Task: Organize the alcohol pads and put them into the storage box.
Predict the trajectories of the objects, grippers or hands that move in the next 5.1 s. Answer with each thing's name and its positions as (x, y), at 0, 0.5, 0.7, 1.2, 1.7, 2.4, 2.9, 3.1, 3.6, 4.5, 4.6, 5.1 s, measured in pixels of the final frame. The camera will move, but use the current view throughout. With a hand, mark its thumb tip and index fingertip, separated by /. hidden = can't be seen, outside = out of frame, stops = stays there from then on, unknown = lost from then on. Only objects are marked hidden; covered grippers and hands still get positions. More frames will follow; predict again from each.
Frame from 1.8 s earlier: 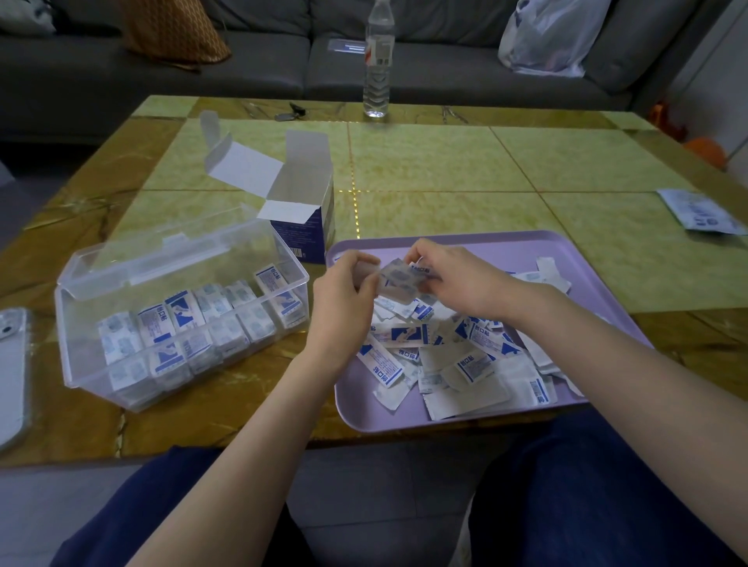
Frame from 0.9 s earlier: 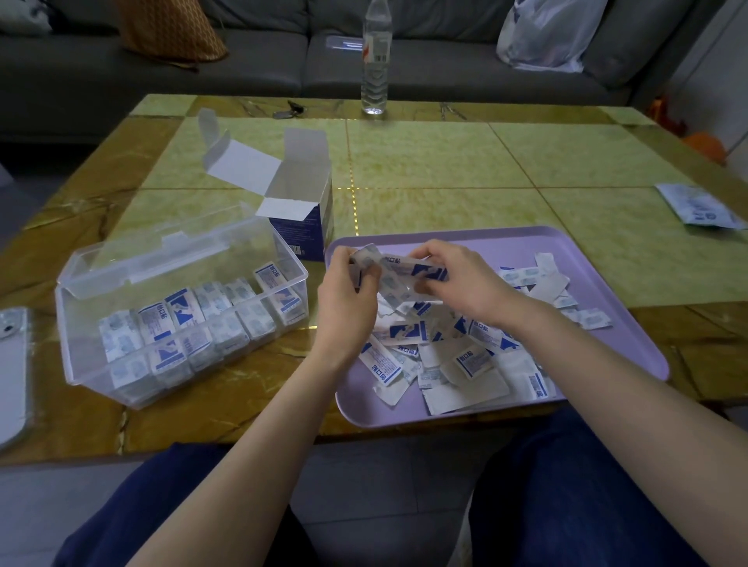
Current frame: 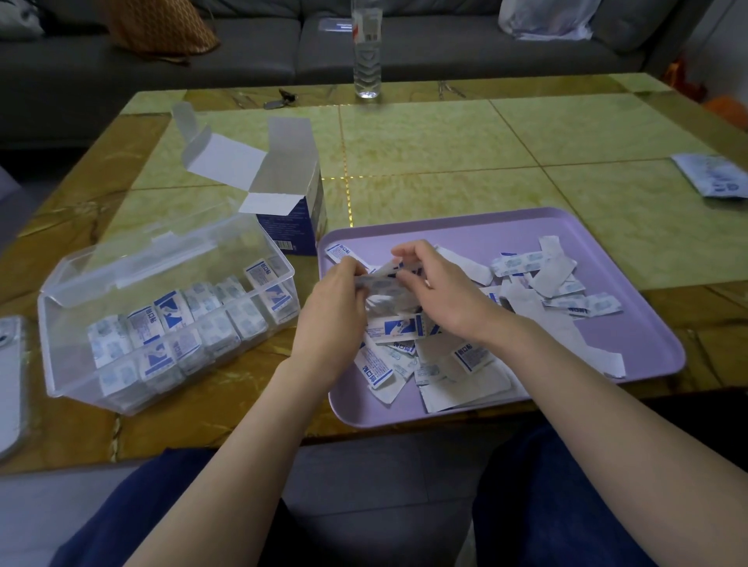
stack of white alcohol pads with pale print: (383, 282) (390, 286) (390, 287) (386, 289) (387, 290) (384, 280) (367, 282) (355, 291) (278, 315) (206, 275) (220, 276) (234, 292)
left hand: (364, 280)/(367, 278) (367, 302)/(375, 273) (369, 303)/(383, 272) (366, 297)/(369, 287) (367, 299)/(369, 286) (360, 276)/(361, 287) (334, 279)/(349, 281) (325, 281)/(324, 292) (240, 289)/(253, 287) (44, 334)/(19, 297) (48, 335)/(26, 297) (51, 334)/(23, 293)
right hand: (400, 269)/(390, 251) (405, 292)/(382, 262) (406, 295)/(377, 270) (413, 295)/(383, 269) (397, 278)/(382, 275) (403, 276)/(396, 273) (393, 286)/(398, 277) (381, 293)/(384, 288) (278, 307)/(275, 295) (215, 273)/(231, 281) (230, 269)/(244, 279) (234, 297)/(257, 286)

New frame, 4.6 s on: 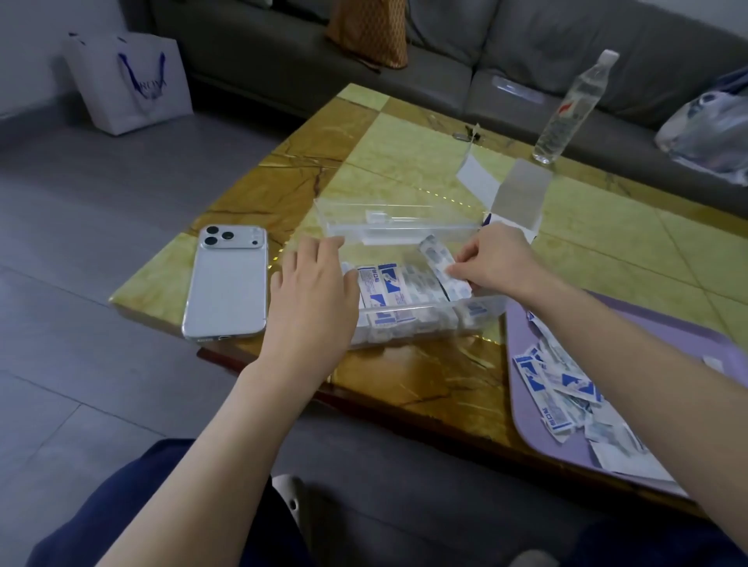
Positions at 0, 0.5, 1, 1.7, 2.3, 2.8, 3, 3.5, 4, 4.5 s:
stack of white alcohol pads with pale print: (443, 268) (434, 284) (432, 287) stops
stack of blue-and-white alcohol pads: hidden hidden hidden hidden hidden (547, 366) (550, 367) (566, 327) (554, 333) (563, 334)
left hand: (350, 262)/(337, 226) (350, 262)/(335, 221) (345, 262)/(329, 218) (378, 248)/(365, 212) (552, 358)/(555, 334) (547, 391)/(546, 342) (549, 391)/(541, 351) (556, 328)/(554, 304) (543, 332)/(540, 318) (544, 331)/(539, 324)
right hand: (454, 266)/(459, 279) (436, 289)/(449, 287) (440, 280)/(444, 282) (451, 233)/(443, 252) (566, 327)/(561, 324) (553, 395)/(550, 343) (558, 394)/(555, 356) (575, 338)/(563, 335) (584, 349)/(559, 313) (583, 354)/(578, 301)

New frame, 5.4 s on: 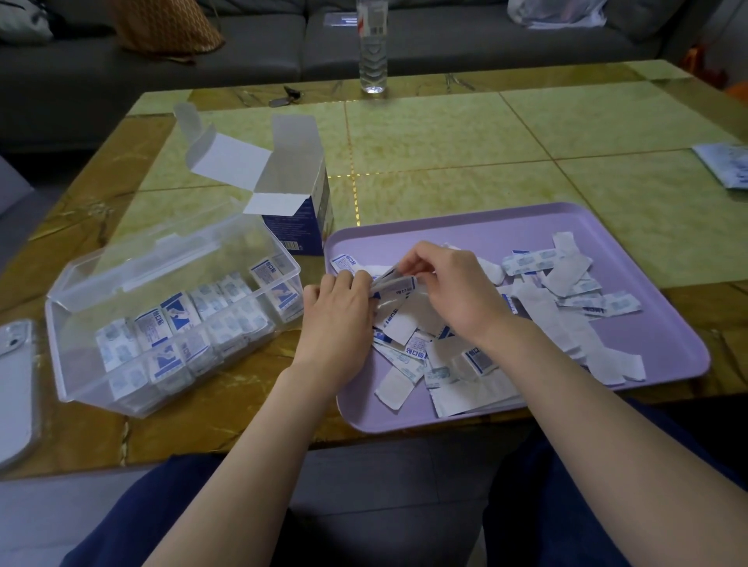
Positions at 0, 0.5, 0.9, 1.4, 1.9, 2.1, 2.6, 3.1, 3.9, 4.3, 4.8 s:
stack of blue-and-white alcohol pads: (392, 284) (389, 290) (393, 289) (391, 293) (390, 279) (374, 274) (366, 303) (375, 317) (377, 320) (340, 302) (234, 295)
left hand: (368, 287)/(366, 284) (371, 301)/(376, 283) (368, 293)/(368, 292) (362, 300)/(375, 295) (354, 280)/(360, 284) (330, 280)/(346, 274) (334, 313)/(352, 300) (353, 316)/(356, 308) (356, 327)/(355, 317) (318, 299)/(318, 306) (205, 262)/(215, 280)
right hand: (425, 274)/(398, 268) (411, 306)/(382, 275) (427, 289)/(395, 273) (411, 291)/(385, 282) (393, 277)/(395, 275) (394, 273)/(390, 262) (392, 285)/(372, 288) (406, 303)/(377, 294) (392, 311)/(372, 312) (370, 301)/(351, 294) (279, 300)/(261, 290)

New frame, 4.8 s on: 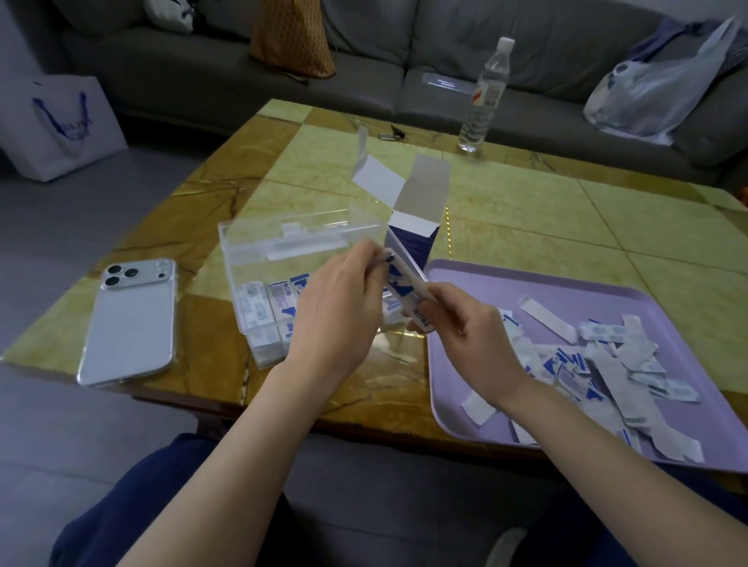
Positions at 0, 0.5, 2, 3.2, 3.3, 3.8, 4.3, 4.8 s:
stack of blue-and-white alcohol pads: (404, 286) (328, 269) (261, 303) hidden hidden (257, 305) stops
left hand: (385, 255)/(383, 271) (316, 238)/(316, 249) (232, 275)/(223, 242) (232, 267)/(227, 228) (249, 256)/(256, 218) (455, 327)/(470, 318) (457, 330)/(479, 301) (445, 319)/(466, 300)
right hand: (420, 301)/(405, 289) (343, 319)/(337, 264) (261, 283)/(281, 298) (278, 252)/(270, 250) (300, 243)/(290, 237) (505, 306)/(499, 294) (479, 350)/(490, 307) (476, 322)/(509, 323)

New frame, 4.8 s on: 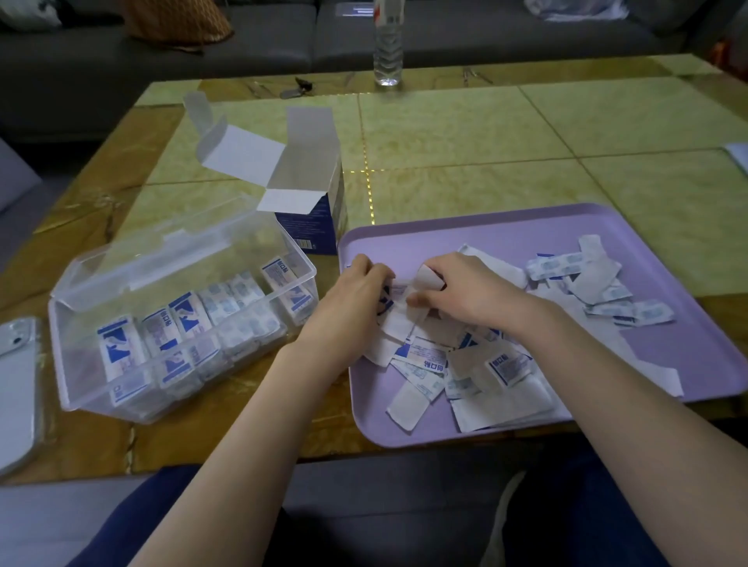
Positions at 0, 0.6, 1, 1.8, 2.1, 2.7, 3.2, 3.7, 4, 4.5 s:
stack of alcohol pads with plain white back: (409, 292) (428, 267) (421, 259) (413, 254) (420, 251) (423, 264) (416, 290) (412, 285) (406, 291) (406, 287)
left hand: (370, 301)/(391, 271) (392, 271)/(378, 281) (398, 256)/(396, 268) (375, 259)/(381, 256) (372, 249)/(376, 248) (396, 272)/(397, 271) (397, 293)/(396, 275) (385, 282)/(392, 273) (395, 293)/(389, 276) (381, 299)/(384, 274)
right hand: (403, 296)/(439, 288) (446, 249)/(447, 251) (424, 266)/(430, 240) (433, 253)/(437, 245) (456, 253)/(468, 223) (418, 287)/(439, 239) (443, 286)/(421, 264) (439, 286)/(414, 252) (418, 295)/(401, 250) (428, 285)/(398, 252)

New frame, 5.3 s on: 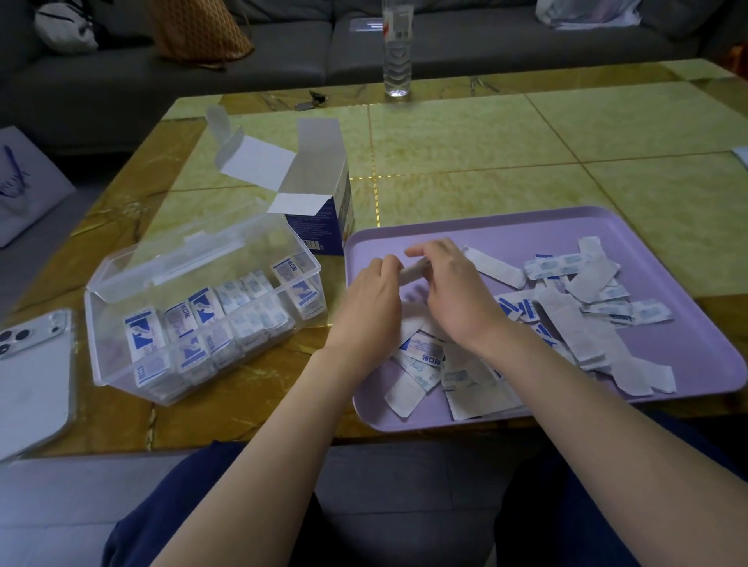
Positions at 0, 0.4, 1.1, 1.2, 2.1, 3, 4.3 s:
stack of alcohol pads with plain white back: (413, 272) (406, 273) (361, 306) (346, 310) (145, 278) (152, 332) (166, 334)
left hand: (387, 291)/(397, 277) (381, 286)/(396, 269) (342, 289)/(354, 277) (326, 292)/(340, 279) (82, 280)/(78, 246) (83, 336)/(75, 295) (85, 335)/(72, 293)
right hand: (424, 277)/(406, 253) (430, 277)/(399, 265) (367, 319)/(363, 321) (360, 317)/(351, 304) (155, 258)/(182, 269) (174, 321)/(184, 320) (183, 322)/(202, 308)

